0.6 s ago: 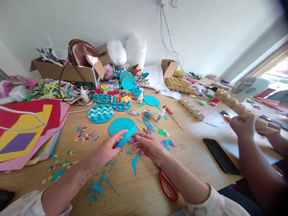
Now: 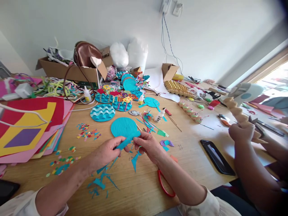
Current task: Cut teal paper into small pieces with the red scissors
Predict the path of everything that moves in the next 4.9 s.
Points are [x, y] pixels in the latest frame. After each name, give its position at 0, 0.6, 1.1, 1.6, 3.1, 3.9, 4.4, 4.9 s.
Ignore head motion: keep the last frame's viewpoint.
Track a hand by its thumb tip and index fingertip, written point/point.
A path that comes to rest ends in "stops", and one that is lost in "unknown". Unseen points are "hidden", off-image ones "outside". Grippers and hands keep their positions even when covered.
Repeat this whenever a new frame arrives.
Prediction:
long teal paper strip: [122, 146] [126, 144] [128, 146] [128, 145] [127, 148] [120, 157] [118, 160] [117, 158]
left hand: [120, 152]/[130, 147] [124, 147]/[124, 154] [126, 148]/[131, 150] [125, 147]/[130, 147] [123, 152]/[127, 158] [129, 150]/[130, 153] [126, 153]/[130, 157] [127, 144]/[127, 148]
right hand: [133, 139]/[135, 141] [133, 145]/[135, 145] [135, 146]/[136, 148] [136, 147]/[135, 145] [132, 148]/[132, 147] [131, 146]/[132, 148] [130, 147]/[131, 149] [128, 148]/[130, 149]

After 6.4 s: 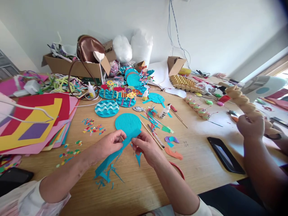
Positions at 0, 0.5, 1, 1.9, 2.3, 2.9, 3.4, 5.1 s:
long teal paper strip: [117, 153] [114, 144] [124, 139] [121, 136] [120, 136] [118, 138] [102, 145] [102, 145]
left hand: [125, 145]/[127, 142] [118, 140]/[121, 138] [116, 137]/[118, 141] [115, 139]/[118, 140] [116, 139]/[118, 140] [116, 140]/[119, 138] [130, 153]/[130, 159] [138, 144]/[144, 143]
right hand: [131, 139]/[133, 139] [139, 137]/[139, 135] [137, 137]/[136, 135] [133, 133]/[134, 130] [147, 142]/[146, 141] [169, 150]/[165, 151] [172, 131]/[172, 128] unknown

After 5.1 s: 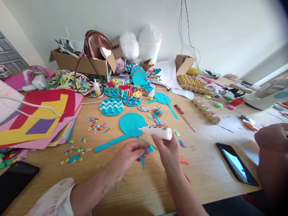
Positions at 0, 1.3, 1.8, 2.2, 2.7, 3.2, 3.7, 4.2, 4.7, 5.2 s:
left hand: [144, 147]/[150, 146] [126, 138]/[132, 136] stops

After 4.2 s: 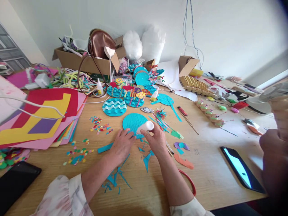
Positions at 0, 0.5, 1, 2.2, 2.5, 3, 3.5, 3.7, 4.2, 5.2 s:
white glue bottle with dark label: [146, 127] [146, 128] [146, 128] [147, 127] [147, 128] [146, 127] [149, 128] [157, 126] [165, 130] [159, 138]
left hand: [131, 141]/[136, 139] [132, 140]/[136, 138] [131, 140]/[136, 139] [131, 140]/[137, 139] [131, 140]/[136, 139] [130, 141]/[136, 138] [130, 140]/[137, 138] [130, 141]/[136, 139] [128, 140]/[135, 138] [156, 142]/[153, 137]
right hand: [141, 130]/[145, 130] [141, 131]/[144, 129] [141, 131]/[144, 129] [141, 130]/[144, 128] [141, 130]/[144, 129] [141, 130]/[144, 129] [144, 130]/[146, 126] [154, 127]/[156, 123] [166, 127]/[164, 126] [149, 151]/[150, 141]

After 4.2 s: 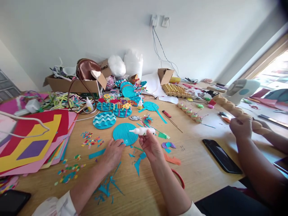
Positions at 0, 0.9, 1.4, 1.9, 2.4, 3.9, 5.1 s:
white glue bottle with dark label: [143, 131] [135, 139] [160, 107] [155, 111] stops
red scissors: [179, 178] [179, 178] [179, 178] [179, 178] [179, 178] [179, 178] [147, 198]
small teal paper piece: [143, 156] [143, 156] [143, 156] [143, 156] [143, 156] [128, 162] [113, 166]
left hand: [119, 148]/[126, 146] [138, 144]/[137, 140] [129, 161]/[135, 155] [120, 158]/[127, 156] [121, 160]/[127, 158] [122, 160]/[128, 165] [114, 171]/[113, 174]
right hand: [147, 129]/[146, 130] [134, 153]/[135, 144] [154, 111]/[157, 109] [155, 113]/[156, 113] [150, 157]/[144, 156] [131, 164]/[133, 163] [143, 200]/[144, 199]

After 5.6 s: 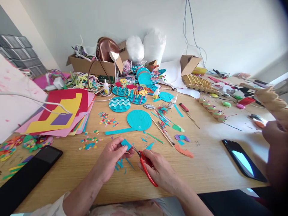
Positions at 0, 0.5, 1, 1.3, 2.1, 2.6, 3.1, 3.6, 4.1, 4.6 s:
small teal paper piece: [126, 145] [128, 146] [128, 148] [129, 147] [128, 148] [128, 150] [130, 153] [130, 155] stops
left hand: [130, 146]/[130, 146] [132, 147]/[132, 149] [133, 149]/[133, 150] [133, 148]/[134, 150] [132, 150]/[133, 150] [133, 151]/[134, 152] [134, 154]/[134, 156] [134, 156]/[135, 158] stops
right hand: [138, 160]/[145, 166] [138, 160]/[145, 165] [140, 161]/[144, 165] [140, 161]/[145, 165] [140, 161]/[146, 167] [140, 164]/[145, 168] [140, 164]/[145, 170] [140, 167]/[144, 172] stops

